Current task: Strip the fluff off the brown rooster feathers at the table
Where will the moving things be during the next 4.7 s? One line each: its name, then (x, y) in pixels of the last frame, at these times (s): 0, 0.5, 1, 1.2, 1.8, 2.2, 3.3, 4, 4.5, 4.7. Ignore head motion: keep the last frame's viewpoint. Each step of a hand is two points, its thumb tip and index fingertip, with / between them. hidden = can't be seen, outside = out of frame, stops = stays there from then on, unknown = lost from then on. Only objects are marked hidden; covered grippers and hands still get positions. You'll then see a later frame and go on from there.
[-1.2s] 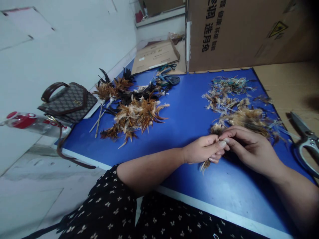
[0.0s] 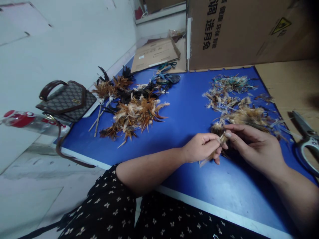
small bunch of brown rooster feathers: (216, 146) (210, 152) (215, 148) (218, 141) (222, 140) (200, 119) (214, 134) (209, 129) (199, 119) (211, 127)
left hand: (224, 142)/(224, 149) (229, 140)/(226, 145) (225, 137)/(223, 139) (219, 129)/(221, 130) (221, 130)/(220, 131) (197, 109)/(193, 112) (218, 125)/(207, 132) (208, 116)/(201, 124) (195, 108)/(192, 117) (212, 119)/(206, 126)
right hand: (225, 134)/(222, 129) (225, 136)/(222, 137) (228, 137)/(221, 131) (227, 135)/(224, 131) (225, 142)/(222, 150) (244, 123)/(240, 126) (221, 137)/(220, 137) (219, 140)/(220, 145) (242, 133)/(246, 134) (229, 137)/(232, 137)

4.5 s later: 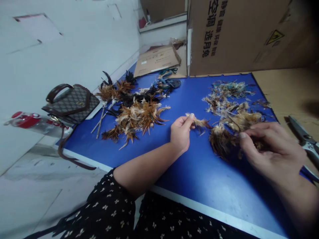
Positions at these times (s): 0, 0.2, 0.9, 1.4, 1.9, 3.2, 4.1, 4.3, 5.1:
small bunch of brown rooster feathers: (198, 122) (210, 131) (220, 149) (215, 144) (212, 151) (210, 153) (214, 135) (212, 133) (213, 145)
left hand: (195, 112)/(192, 120) (211, 123)/(205, 130) (228, 145)/(220, 148) (217, 130)/(209, 136) (226, 140)/(217, 144) (224, 139)/(217, 144) (216, 127)/(214, 128) (210, 122)/(210, 123) (212, 137)/(206, 139)
right hand: (240, 136)/(244, 138) (228, 141)/(231, 141) (234, 130)/(229, 133) (234, 139)/(231, 141) (222, 138)/(219, 139) (223, 143)/(215, 138) (228, 135)/(221, 130) (229, 135)/(221, 131) (218, 151)/(208, 145)

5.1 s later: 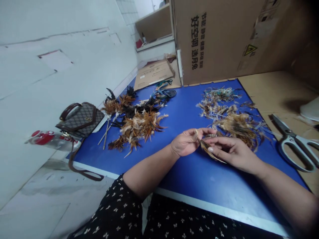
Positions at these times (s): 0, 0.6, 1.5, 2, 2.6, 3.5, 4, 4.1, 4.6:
small bunch of brown rooster feathers: (204, 145) (197, 137) (199, 144) (199, 143) (199, 143) (199, 144) (199, 142) (198, 140) (196, 133)
tangle of teal and white string scraps: (221, 94) (221, 94) (221, 94) (220, 93) (228, 83) (222, 99) (219, 97) stops
short piece of pale string: hidden hidden hidden hidden hidden hidden hidden (237, 75) (203, 130)
left hand: (201, 138)/(199, 140) (200, 126)/(198, 130) (206, 131)/(206, 136) (206, 129)/(206, 136) (207, 130)/(206, 137) (206, 130)/(206, 137) (205, 128)/(206, 135) (203, 126)/(205, 134) (198, 125)/(204, 129)
right hand: (209, 150)/(203, 145) (215, 142)/(212, 146) (247, 103)/(247, 105) (223, 98)/(225, 90) (232, 84)/(234, 86) (226, 93)/(231, 95) unknown

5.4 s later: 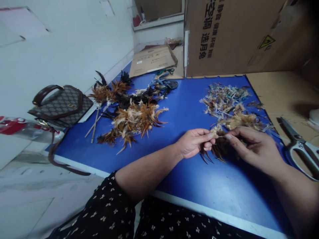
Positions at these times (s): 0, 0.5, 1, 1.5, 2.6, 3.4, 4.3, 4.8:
small bunch of brown rooster feathers: (206, 146) (205, 148) (213, 159) (207, 143) (208, 145) (206, 145) (208, 140) (209, 143)
short piece of pale string: (221, 137) (223, 138) (221, 148) (214, 139) (213, 138) (212, 139) (213, 134) (214, 136)
left hand: (218, 135)/(215, 138) (219, 139)/(215, 143) (232, 159)/(222, 161) (216, 133)/(212, 139) (217, 135)/(212, 138) (215, 135)/(211, 136) (214, 133)/(210, 135) (216, 135)/(213, 136)
right hand: (227, 137)/(227, 140) (231, 137)/(233, 141) (222, 140)/(224, 146) (218, 145)/(216, 148) (218, 143)/(214, 142) (216, 144)/(212, 145) (212, 140)/(216, 139) (213, 140)/(216, 140)

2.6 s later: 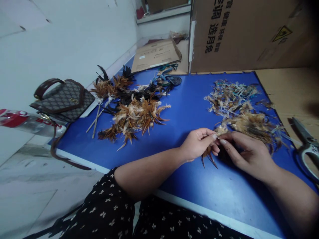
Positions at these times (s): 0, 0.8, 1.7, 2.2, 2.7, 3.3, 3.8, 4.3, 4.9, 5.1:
small bunch of brown rooster feathers: (211, 145) (210, 145) (212, 140) (213, 143) (214, 144) (220, 151) (220, 159) (223, 166) (222, 159) (222, 155)
short piece of pale string: (218, 138) (216, 139) (218, 134) (219, 136) (219, 136) (220, 139) (229, 146) (223, 151) (224, 144) (224, 144)
left hand: (222, 135)/(217, 137) (220, 135)/(215, 136) (219, 132)/(215, 134) (222, 135)/(218, 136) (221, 136)/(219, 139) (226, 139)/(222, 138) (232, 149)/(220, 142) (238, 162)/(222, 154) (232, 148)/(222, 144) (230, 146)/(219, 142)
right hand: (222, 143)/(219, 142) (220, 145)/(217, 145) (217, 140)/(221, 139) (218, 140)/(220, 140) (218, 140)/(221, 138) (222, 141)/(219, 141) (234, 143)/(235, 147) (224, 146)/(224, 150) (227, 143)/(227, 147) (226, 145)/(227, 149)

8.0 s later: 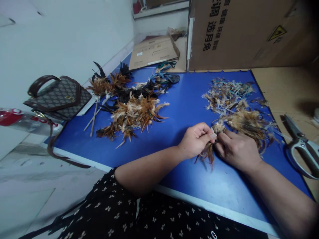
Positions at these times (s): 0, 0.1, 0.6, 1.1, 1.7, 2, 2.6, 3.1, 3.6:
small bunch of brown rooster feathers: (209, 147) (215, 147) (215, 150) (211, 142) (211, 139) (210, 138) (210, 137) (210, 145) (208, 148)
short piece of pale string: (214, 136) (218, 137) (217, 141) (212, 139) (211, 137) (211, 134) (210, 133) (224, 132) (215, 135)
left hand: (220, 134)/(211, 136) (221, 137)/(217, 135) (224, 140)/(215, 139) (222, 134)/(210, 133) (220, 130)/(210, 129) (218, 128)/(208, 129) (217, 127)/(207, 128) (222, 135)/(211, 134) (223, 137)/(211, 137)
right hand: (216, 139)/(221, 143) (219, 138)/(222, 142) (218, 137)/(222, 142) (218, 139)/(222, 146) (214, 146)/(216, 148) (214, 146)/(218, 148) (214, 145)/(218, 151) (231, 129)/(236, 133) (219, 142)/(214, 129)

